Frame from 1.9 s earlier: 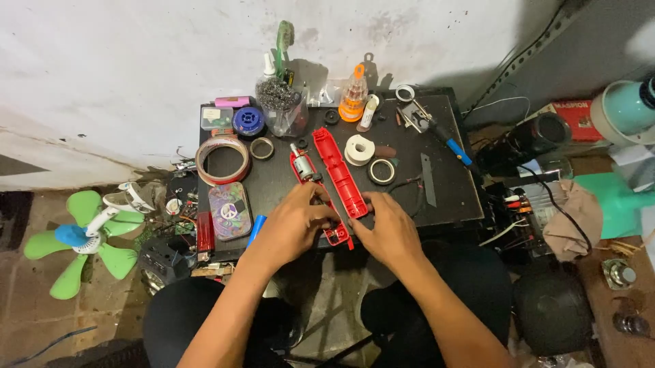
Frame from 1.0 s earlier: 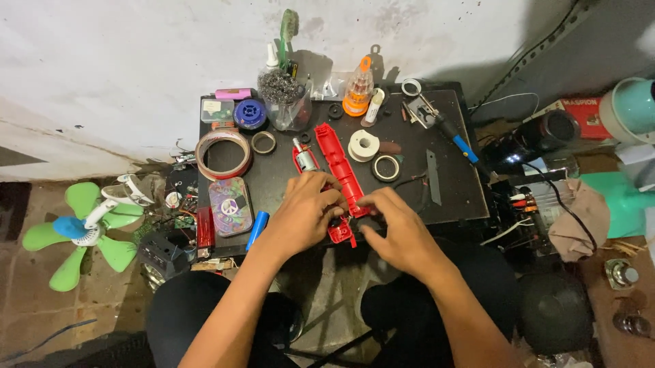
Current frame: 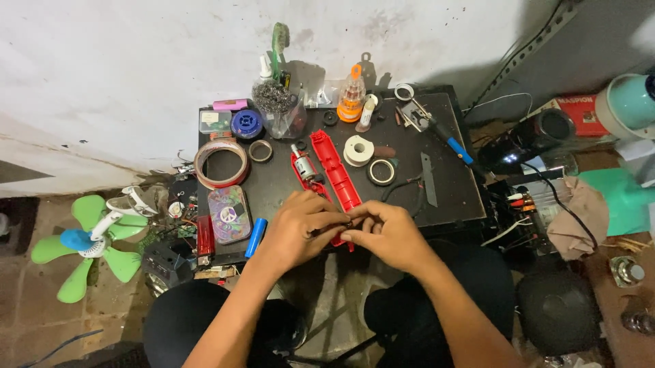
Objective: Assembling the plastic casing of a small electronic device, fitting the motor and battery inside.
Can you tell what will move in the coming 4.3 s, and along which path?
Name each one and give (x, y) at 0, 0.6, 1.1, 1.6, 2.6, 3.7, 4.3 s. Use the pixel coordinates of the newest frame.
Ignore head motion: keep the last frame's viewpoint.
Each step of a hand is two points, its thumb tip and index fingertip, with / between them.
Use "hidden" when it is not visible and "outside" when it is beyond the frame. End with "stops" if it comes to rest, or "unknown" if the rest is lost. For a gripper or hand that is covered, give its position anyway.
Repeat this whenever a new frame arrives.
empty red plastic casing half: (336, 173) (331, 177) (335, 176) (346, 171) (350, 174) (325, 190) (323, 182)
right hand: (348, 238)/(349, 217) (344, 208)/(358, 190) (351, 201)/(356, 196) (363, 207)/(360, 188) (368, 184)/(353, 173) (331, 195)/(326, 189) (336, 191)/(329, 182)

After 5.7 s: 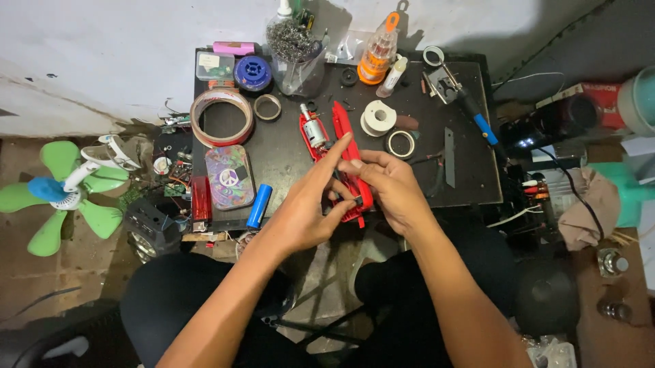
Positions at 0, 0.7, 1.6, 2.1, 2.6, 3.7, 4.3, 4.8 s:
empty red plastic casing half: (351, 155) (351, 154) (367, 153) (370, 150) (361, 148) (364, 160) stops
left hand: (348, 202)/(348, 133) (347, 202)/(347, 124) (345, 199)/(333, 121) (342, 199)/(355, 143) (342, 202)/(356, 146) (335, 201)/(344, 134) stops
right hand: (352, 163)/(353, 155) (345, 160)/(355, 152) (368, 148)/(365, 147) (368, 150)/(368, 146) (365, 176)/(378, 155) (370, 189)/(352, 179) (355, 210)/(346, 194) (385, 176)/(378, 166)

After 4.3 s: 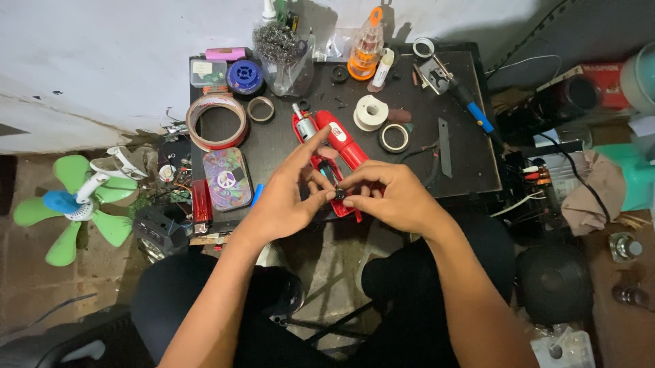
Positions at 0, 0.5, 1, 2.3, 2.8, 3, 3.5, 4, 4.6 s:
empty red plastic casing half: (351, 153) (351, 153) (353, 153) (381, 144) (380, 143) (379, 144) (375, 146) (392, 159) (356, 174)
right hand: (347, 204)/(338, 189) (376, 170)/(368, 160) (354, 177)/(368, 151) (387, 133)/(378, 147) (384, 136)/(375, 148) (383, 138)/(374, 148) (378, 146)/(367, 145) (370, 184)/(363, 172) (349, 199)/(363, 197)

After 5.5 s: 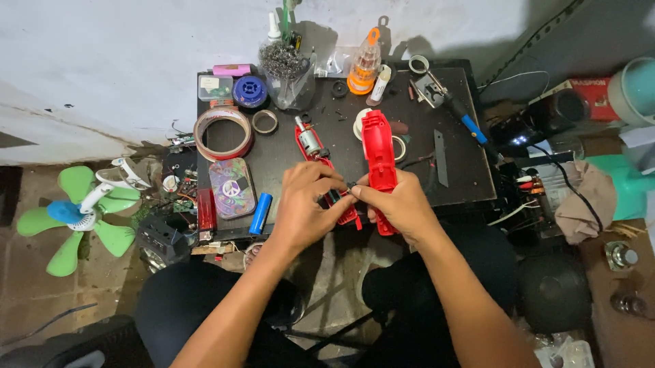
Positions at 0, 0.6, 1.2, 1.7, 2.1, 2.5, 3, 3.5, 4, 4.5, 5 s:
empty red plastic casing half: (381, 170) (363, 180) (360, 178) (365, 172) stops
red casing half with silver motor: (321, 164) (321, 164) (321, 164) (321, 164) (326, 172) (327, 169) (306, 165) (290, 164) (289, 162) (284, 160) (285, 156)
teal and black battery with wired connector: (332, 197) (323, 205) (331, 190) (330, 191) (333, 190) (336, 187) (323, 189) (313, 187) (314, 186) stops
left hand: (352, 196)/(345, 190) (338, 207)/(344, 203) (337, 207)/(343, 203) (326, 197)/(338, 195) (308, 173)/(302, 159) (321, 168)/(310, 166) (308, 152)/(315, 150) (306, 158)/(300, 156) (298, 153)/(296, 151) (297, 153)/(289, 149) (287, 153)/(290, 145)
right hand: (354, 190)/(358, 185) (349, 210)/(352, 204) (365, 182)/(371, 174) (354, 230)/(347, 191) (335, 222)/(355, 193) (334, 215)/(351, 199) (326, 219)/(336, 196) (328, 205)/(321, 197) (335, 203)/(331, 195) (333, 204)/(329, 194) (338, 203)/(336, 194)

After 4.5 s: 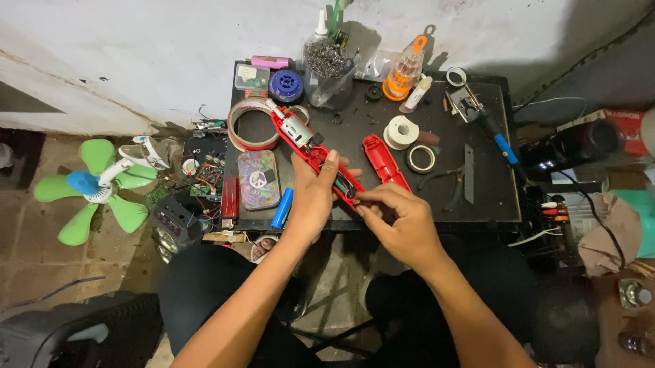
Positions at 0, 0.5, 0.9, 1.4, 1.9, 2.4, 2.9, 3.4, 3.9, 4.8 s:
red casing half with silver motor: (315, 157) (317, 154) (321, 156) (331, 156) stops
left hand: (329, 153)/(319, 147) (320, 151)/(321, 144) (344, 169)/(327, 150) (345, 177)/(334, 149) (350, 182)/(338, 148) (350, 179)/(335, 148) (348, 179)/(333, 148) (358, 189)/(332, 150) (353, 193)/(326, 148) (328, 162)/(325, 135)
right hand: (359, 207)/(357, 197) (364, 207)/(363, 197) (367, 206)/(364, 199) (374, 208)/(372, 199) (379, 210)/(374, 200) (375, 210)/(370, 202) (372, 209)/(368, 201) (373, 206)/(370, 200) (371, 202)/(369, 197) (374, 201)/(373, 190)

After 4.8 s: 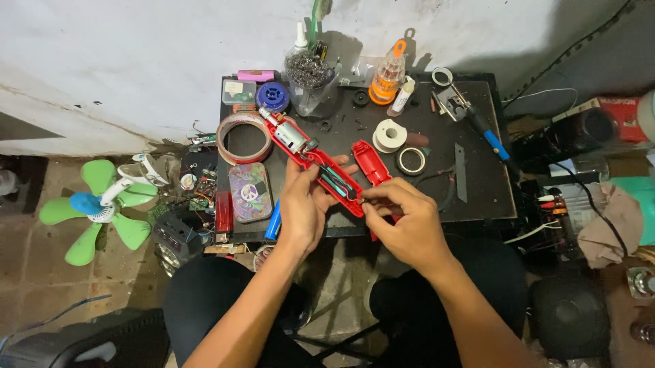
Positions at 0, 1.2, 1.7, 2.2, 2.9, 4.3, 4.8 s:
red casing half with silver motor: (314, 164) (329, 170) (332, 173) (344, 184) (347, 186) stops
teal and black battery with wired connector: (337, 183) (347, 188) (344, 195) (348, 208) stops
left hand: (315, 169)/(312, 142) (333, 175)/(325, 156) (328, 172)/(331, 153) (344, 182)/(352, 164) (348, 182)/(354, 162) (345, 173)/(355, 159) (345, 173)/(354, 157)
right hand: (363, 205)/(361, 194) (360, 202)/(367, 193) (374, 191)/(364, 184) (361, 234)/(352, 184) (361, 238)/(352, 184) (355, 241)/(352, 186) (358, 243)/(354, 186)

